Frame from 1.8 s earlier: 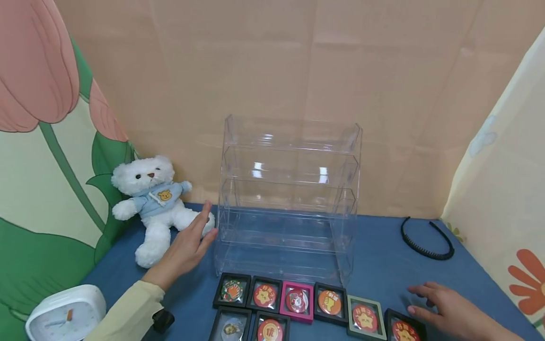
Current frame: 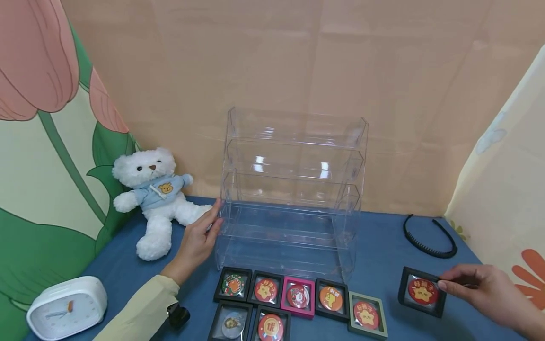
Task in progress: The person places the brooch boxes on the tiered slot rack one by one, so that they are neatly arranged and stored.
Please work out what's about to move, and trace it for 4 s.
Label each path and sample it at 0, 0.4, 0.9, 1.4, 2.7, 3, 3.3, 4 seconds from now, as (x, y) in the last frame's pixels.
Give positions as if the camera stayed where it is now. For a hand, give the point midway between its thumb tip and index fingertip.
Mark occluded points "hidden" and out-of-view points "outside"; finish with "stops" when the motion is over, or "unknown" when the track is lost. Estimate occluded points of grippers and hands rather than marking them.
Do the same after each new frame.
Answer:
black brooch box with red star badge: (422, 292) (408, 266) (376, 239) (313, 199) (266, 192) (256, 191) (245, 189) (242, 189)
right hand: (433, 284) (422, 259) (388, 230) (326, 193) (277, 187) (266, 185) (256, 185) (252, 183)

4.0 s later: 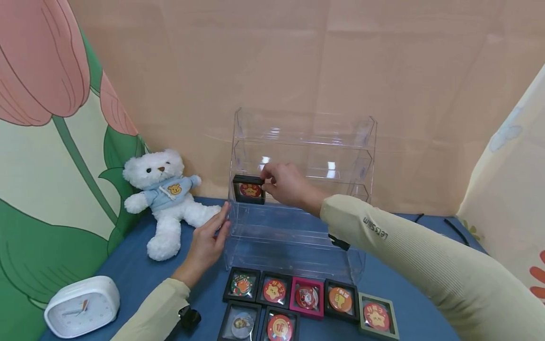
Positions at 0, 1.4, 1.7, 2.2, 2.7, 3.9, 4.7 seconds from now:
pale green brooch box: (378, 316) (378, 316) (377, 316) (378, 316) (378, 314) (384, 287) (359, 231)
right hand: (259, 184) (370, 305) (380, 316) (379, 318) (382, 316) (395, 277) (369, 223)

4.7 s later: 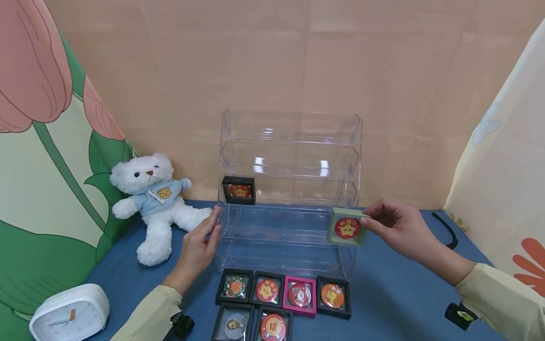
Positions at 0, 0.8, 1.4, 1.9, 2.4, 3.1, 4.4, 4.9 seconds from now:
pale green brooch box: (347, 227) (304, 187) (286, 191) (278, 192) (271, 192) stops
right hand: (358, 219) (314, 182) (293, 187) (286, 189) (281, 188) (279, 188) (322, 259) (340, 291)

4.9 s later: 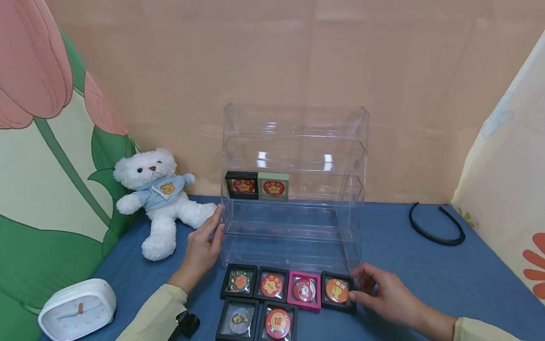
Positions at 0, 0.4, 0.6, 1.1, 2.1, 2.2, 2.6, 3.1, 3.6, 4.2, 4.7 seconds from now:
black brooch box with orange badge: (338, 292) (338, 292) (338, 291) (343, 291) (345, 296) (345, 296) (345, 296) (345, 300) (344, 301) (346, 286) (345, 268)
right hand: (345, 286) (350, 284) (347, 283) (348, 283) (350, 288) (350, 289) (350, 288) (351, 289) (352, 289) (353, 276) (354, 258)

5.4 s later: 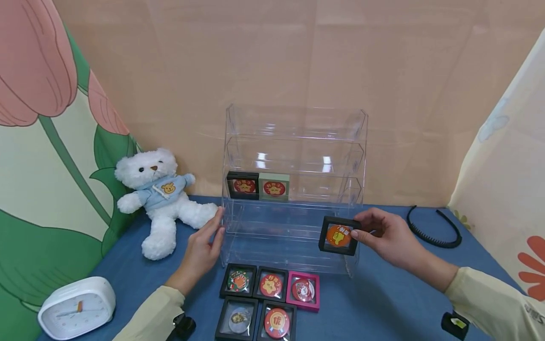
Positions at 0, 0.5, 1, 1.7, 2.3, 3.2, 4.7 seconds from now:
black brooch box with orange badge: (339, 236) (324, 208) (311, 183) (306, 184) (305, 188) stops
right hand: (348, 228) (334, 201) (321, 177) (314, 177) (312, 182) (310, 184) (313, 203)

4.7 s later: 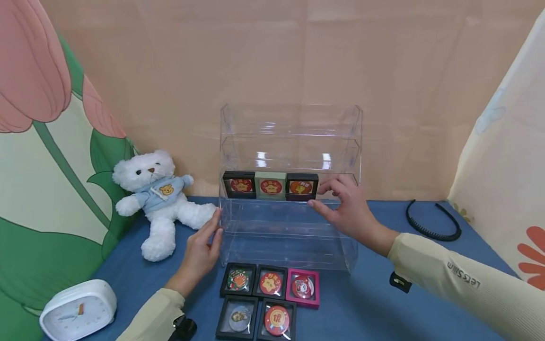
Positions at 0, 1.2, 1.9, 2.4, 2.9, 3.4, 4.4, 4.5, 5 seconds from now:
pink brooch box: (302, 286) (302, 286) (303, 286) (305, 288) (308, 289) (317, 291) (328, 293) (330, 293) (339, 290)
right hand: (310, 201) (306, 287) (306, 286) (309, 288) (313, 291) (323, 288) (337, 284) (338, 283) (347, 280)

